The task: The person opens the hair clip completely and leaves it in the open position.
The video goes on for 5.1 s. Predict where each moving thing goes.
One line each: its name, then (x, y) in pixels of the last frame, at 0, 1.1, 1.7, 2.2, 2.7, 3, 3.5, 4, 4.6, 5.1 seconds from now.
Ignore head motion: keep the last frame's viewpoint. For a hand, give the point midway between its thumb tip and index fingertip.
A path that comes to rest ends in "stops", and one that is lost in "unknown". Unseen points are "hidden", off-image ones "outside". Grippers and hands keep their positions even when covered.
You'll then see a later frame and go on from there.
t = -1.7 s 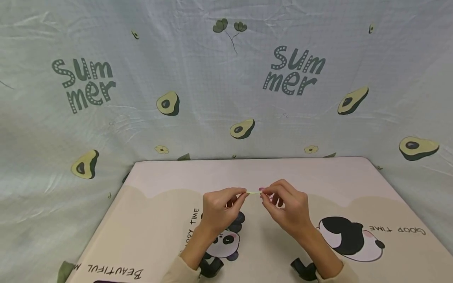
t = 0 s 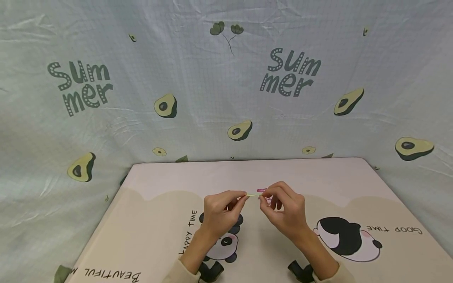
light green hair clip: (253, 196) (253, 196) (253, 196) (253, 195) (252, 193) (252, 193) (251, 183) (249, 185) (249, 190) (248, 190)
left hand: (244, 196) (244, 197) (244, 197) (244, 197) (243, 195) (242, 194) (242, 184) (240, 186) (240, 192) (239, 191)
right hand: (258, 197) (258, 197) (258, 197) (258, 197) (258, 197) (258, 196) (257, 187) (253, 188) (253, 193) (253, 193)

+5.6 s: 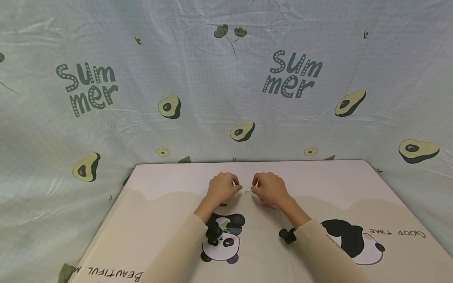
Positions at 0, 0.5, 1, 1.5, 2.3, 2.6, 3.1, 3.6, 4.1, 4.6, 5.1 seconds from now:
red hair clip: hidden (220, 200) (220, 200) (220, 199) (220, 195) (222, 190) (229, 188) (240, 191) (251, 190) (256, 192) (254, 192)
left hand: (237, 187) (217, 190) (211, 198) (211, 200) (211, 196) (215, 192) (223, 190) (233, 191) (244, 192) stops
right hand: (250, 188) (229, 193) (224, 198) (222, 199) (222, 195) (225, 190) (233, 188) (245, 193) (256, 192) (262, 193) (261, 194)

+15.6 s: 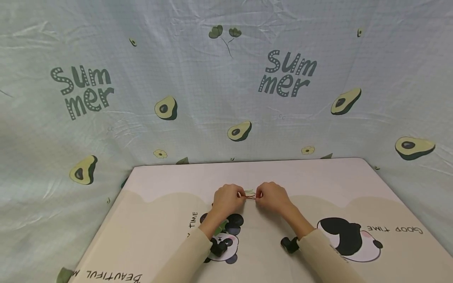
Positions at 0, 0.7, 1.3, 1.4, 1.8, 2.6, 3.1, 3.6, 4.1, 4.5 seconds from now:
red hair clip: hidden hidden hidden (220, 205) (220, 205) (218, 205) (219, 204) (220, 198) (227, 189) (239, 188)
left hand: (241, 197) (240, 198) (234, 189) (231, 187) (214, 192) (211, 206) (211, 205) (213, 200) (220, 192) (231, 189)
right hand: (255, 200) (254, 200) (255, 190) (253, 188) (238, 192) (221, 204) (221, 205) (223, 198) (232, 189) (244, 188)

